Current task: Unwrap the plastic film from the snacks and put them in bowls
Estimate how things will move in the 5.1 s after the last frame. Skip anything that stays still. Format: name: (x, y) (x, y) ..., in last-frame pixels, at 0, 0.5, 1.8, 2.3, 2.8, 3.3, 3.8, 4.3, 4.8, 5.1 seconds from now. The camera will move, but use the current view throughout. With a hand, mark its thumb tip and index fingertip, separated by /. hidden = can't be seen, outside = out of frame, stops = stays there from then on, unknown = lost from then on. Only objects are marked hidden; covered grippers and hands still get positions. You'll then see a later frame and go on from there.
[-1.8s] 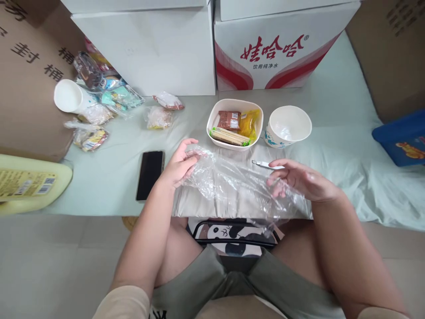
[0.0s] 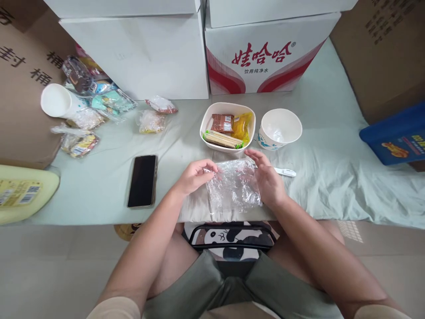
clear plastic film sheet: (232, 183) (239, 177) (237, 176) (234, 166) (242, 166) (232, 177) (297, 131) hidden hidden hidden
left hand: (216, 175)/(216, 173) (221, 169)/(221, 164) (216, 168)/(215, 166) (219, 172)/(215, 155) (229, 179)/(224, 163) (229, 178)/(235, 176) (219, 170)/(225, 163) (216, 175)/(221, 176) (229, 184)/(229, 185) (226, 183)/(226, 185)
right hand: (254, 164)/(246, 152) (246, 168)/(254, 148) (254, 167)/(255, 168) (247, 171)/(255, 151) (248, 175)/(254, 178) (235, 180)/(241, 168) (292, 147)/(307, 150) (265, 128)/(271, 117) (184, 129)/(175, 125) (179, 119)/(170, 112)

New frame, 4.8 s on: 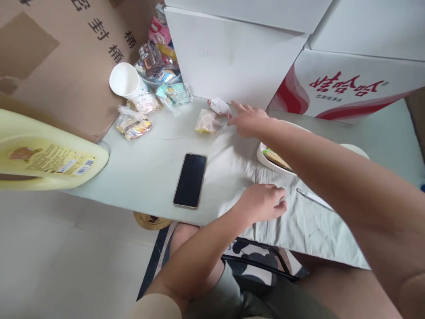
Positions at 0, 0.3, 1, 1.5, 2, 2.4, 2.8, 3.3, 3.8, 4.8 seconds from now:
clear plastic film wrapping: (219, 106) (224, 104) (298, 170) (264, 174) (275, 182) (278, 185) (274, 179) (275, 188) (281, 188) (276, 190)
brown snack packet: (220, 107) (224, 104) (298, 170) (265, 174) (273, 182) (276, 186) (274, 179) (275, 189) (281, 191) (280, 192)
white utility knife: (315, 198) (315, 198) (315, 198) (315, 198) (294, 197) (292, 195) (317, 191) (327, 191) (340, 197) (340, 197)
left hand: (283, 204)/(279, 205) (279, 203)/(276, 204) (309, 211)/(297, 165) (275, 180)/(263, 171) (282, 198)/(273, 176) (283, 201)/(275, 181) (288, 194)/(272, 172) (277, 199)/(276, 171) (279, 183)/(273, 185) (270, 183)/(266, 181)
right hand: (237, 135)/(228, 128) (237, 124)/(227, 114) (297, 220)/(290, 197) (327, 200)/(326, 191) (306, 204)/(293, 198) (298, 199)/(287, 190) (323, 196)/(314, 189) (318, 194)/(313, 184) (295, 204)/(291, 189) (296, 204)/(287, 202)

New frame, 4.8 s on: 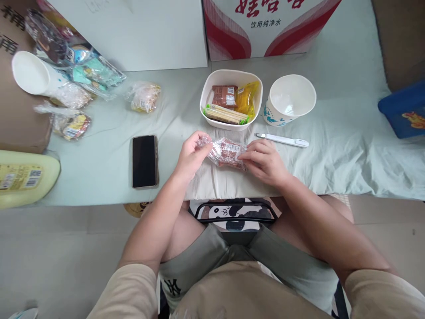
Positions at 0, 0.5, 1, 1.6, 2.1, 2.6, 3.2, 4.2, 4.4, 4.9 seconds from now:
clear plastic film wrapping: (224, 151) (231, 147) (229, 146) (230, 163) (226, 172) (225, 165) (235, 167) (236, 166) (235, 163) (227, 161)
brown snack packet: (228, 152) (229, 147) (229, 146) (230, 158) (238, 164) (228, 132) (217, 97) (223, 97) stops
left hand: (213, 145)/(209, 144) (204, 145)/(205, 141) (199, 141)/(202, 145) (201, 152)/(202, 153) (220, 151)/(222, 157) (210, 145)/(209, 155) (214, 148)/(213, 158) (210, 148)/(212, 152) (207, 145)/(209, 149) (193, 133)/(193, 141)
right hand: (243, 158)/(236, 159) (264, 145)/(262, 135) (261, 150)/(256, 138) (256, 169)/(248, 168) (242, 170)/(233, 154) unknown

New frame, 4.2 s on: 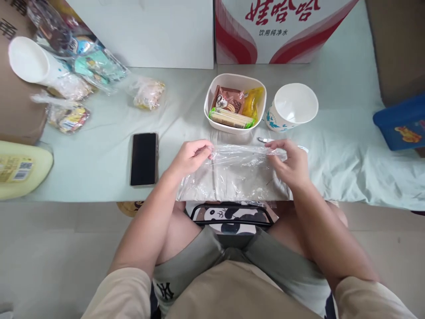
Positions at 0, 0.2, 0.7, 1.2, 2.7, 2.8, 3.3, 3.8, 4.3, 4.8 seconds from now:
clear plastic film wrapping: (238, 168) (238, 165) (230, 163) (237, 161) (240, 149) (240, 149) (234, 147) (239, 148) (239, 142) (236, 144)
left hand: (213, 149)/(214, 153) (210, 146)/(211, 150) (198, 133)/(197, 141) (205, 137)/(197, 136) (187, 130)/(187, 137) (182, 124)/(189, 137) (201, 140)/(195, 123) (207, 143)/(199, 119) (203, 138)/(197, 134) (201, 125)/(195, 130)
right hand: (267, 150)/(268, 151) (276, 139)/(277, 144) (263, 149)/(265, 147) (290, 132)/(291, 139) (301, 139)/(292, 148) (312, 134)/(290, 146) (269, 147)/(277, 134) (280, 142)/(288, 131) (277, 144)/(298, 125) (274, 141)/(281, 142)

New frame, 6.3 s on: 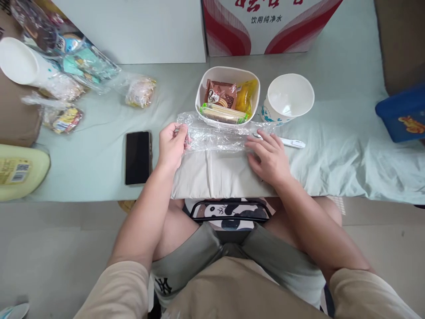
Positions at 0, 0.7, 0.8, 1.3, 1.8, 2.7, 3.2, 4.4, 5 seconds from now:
clear plastic film wrapping: (222, 135) (223, 134) (221, 135) (222, 139) (218, 139) (226, 141) (220, 139) (215, 154) (217, 184)
left hand: (188, 122)/(185, 132) (188, 123)/(184, 132) (188, 122)/(184, 132) (184, 124)/(182, 131) (183, 122)/(181, 130) (184, 126)/(188, 135) (179, 122)/(185, 132) (174, 122)/(180, 134) (208, 143)/(198, 147)
right hand: (252, 153)/(244, 147) (252, 150)/(248, 152) (251, 152)/(246, 153) (265, 146)/(261, 146) (255, 153)/(254, 144) (238, 151)/(232, 147) (238, 149)/(236, 153) (256, 152)/(257, 144) (248, 158)/(248, 146)

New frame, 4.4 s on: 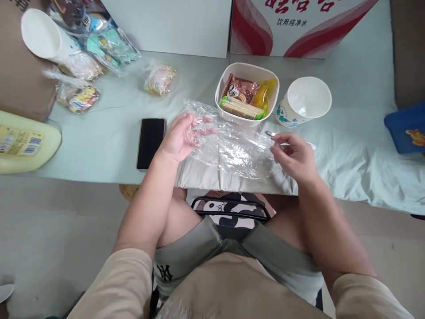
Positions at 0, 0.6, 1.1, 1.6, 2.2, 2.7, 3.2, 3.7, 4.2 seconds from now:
clear plastic film wrapping: (229, 146) (230, 175) (232, 163) (238, 152) (244, 152) (243, 152) (245, 150) (245, 147) (248, 149)
left hand: (195, 110)/(197, 123) (226, 133)/(214, 137) (217, 114)/(224, 128) (238, 151)/(241, 141) (234, 147)/(233, 144) (232, 142)/(234, 142) (224, 140)/(226, 144) (225, 144)/(235, 155) (220, 131)/(231, 146)
right hand: (270, 148)/(271, 141) (263, 152)/(262, 141) (242, 162)/(244, 162) (256, 146)/(257, 146) (260, 147)/(266, 133) (257, 145)/(254, 138) (265, 146)/(262, 150) (268, 140)/(258, 149) (265, 152)/(263, 158)

